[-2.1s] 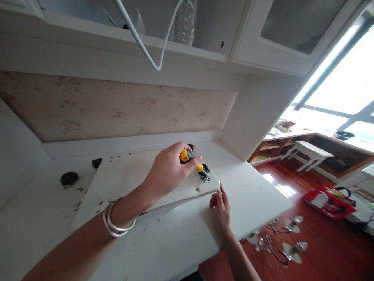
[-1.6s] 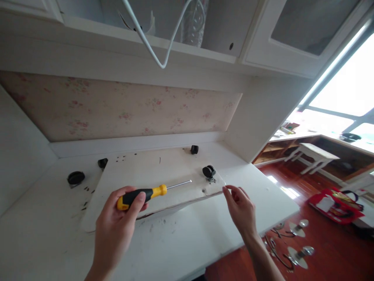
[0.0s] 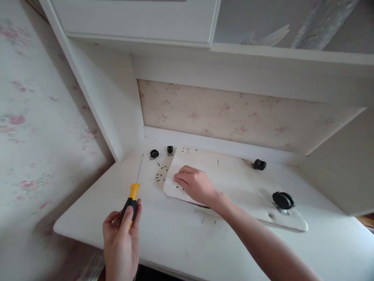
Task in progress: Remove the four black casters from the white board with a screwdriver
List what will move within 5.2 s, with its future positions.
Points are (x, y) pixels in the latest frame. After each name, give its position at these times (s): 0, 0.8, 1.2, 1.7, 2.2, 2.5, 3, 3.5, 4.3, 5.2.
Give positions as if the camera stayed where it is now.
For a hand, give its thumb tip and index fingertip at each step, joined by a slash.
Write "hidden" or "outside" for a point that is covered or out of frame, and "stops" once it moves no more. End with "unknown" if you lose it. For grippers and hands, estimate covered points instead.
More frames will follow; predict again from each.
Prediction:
yellow and black screwdriver: (134, 194) (133, 193) (216, 196) outside (351, 197) (345, 194) (353, 196) (344, 198) (363, 207) (344, 198)
left hand: (132, 207)/(122, 213) (130, 209)/(123, 215) (212, 215)/(210, 209) (278, 262)/(282, 257) (296, 236)/(304, 228) (292, 230)/(300, 221) (284, 231)/(297, 227) (280, 232)/(293, 229) (276, 231)/(293, 230) (277, 231)/(293, 231)
right hand: (177, 179)/(175, 182) (159, 159)/(156, 160) (222, 237)/(205, 222) outside (370, 175)/outside (365, 165)/(348, 176) outside/(370, 176) (369, 168)/(354, 180) outside/(368, 185) outside/(342, 176)

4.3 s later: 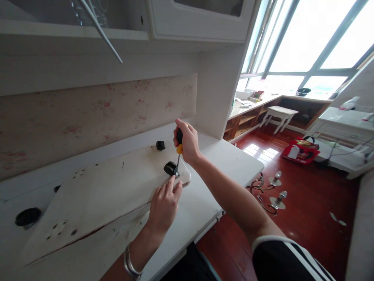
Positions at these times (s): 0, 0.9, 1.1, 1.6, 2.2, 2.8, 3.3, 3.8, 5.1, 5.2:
yellow and black screwdriver: (180, 148) (175, 148) (171, 146) (164, 149) (167, 149) (171, 147) (168, 147) (167, 148) (172, 146) (172, 145)
right hand: (178, 118)/(179, 132) (170, 117)/(171, 133) (159, 126)/(170, 134) (155, 137)/(168, 137) (168, 142)/(172, 138) (167, 141)/(172, 136) (165, 141)/(168, 136) (160, 141)/(171, 137) (161, 139)/(173, 136) (169, 141)/(169, 136)

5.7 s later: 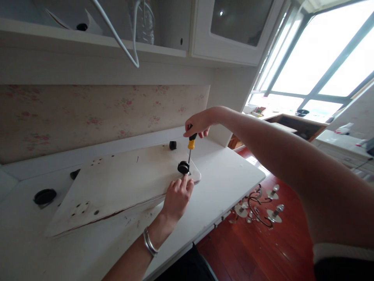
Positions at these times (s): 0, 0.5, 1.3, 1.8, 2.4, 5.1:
yellow and black screwdriver: (191, 144) (193, 145) (197, 146) (200, 143) (201, 131) (199, 192)
left hand: (184, 188)/(192, 181) (184, 188)/(192, 181) (185, 188)/(192, 181) (183, 189)/(192, 181) (185, 194)/(189, 190) (117, 219)/(124, 210)

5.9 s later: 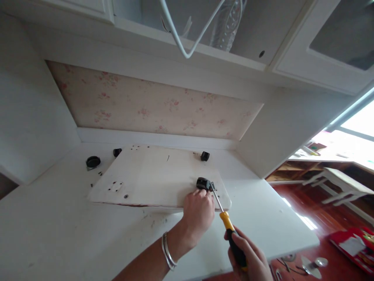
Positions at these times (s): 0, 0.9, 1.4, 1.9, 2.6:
yellow and black screwdriver: (227, 222) (228, 219) (226, 217) (219, 210) (218, 211)
black caster wheel: (204, 184) (195, 184) (196, 184) (198, 180) (197, 180)
left hand: (212, 196)/(212, 200) (191, 205)/(194, 214) (188, 168)/(188, 172) (176, 185)/(176, 190) (199, 198)/(203, 197)
right hand: (233, 230)/(226, 229) (237, 228)/(228, 223) (232, 229)/(222, 217) (225, 219)/(218, 211) (223, 219)/(216, 220)

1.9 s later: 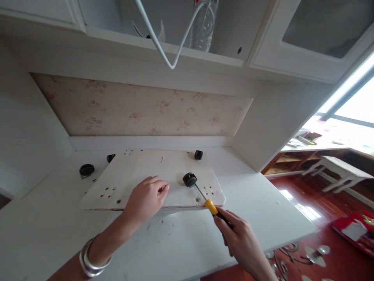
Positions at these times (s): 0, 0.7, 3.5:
yellow and black screwdriver: (212, 208) (211, 208) (222, 188)
black caster wheel: (189, 180) (189, 180) (99, 166)
left hand: (168, 186)/(168, 191) (192, 197)/(197, 196) (93, 175)/(94, 175)
right hand: (217, 215)/(211, 209) (215, 215)/(209, 217) (220, 202)/(226, 192)

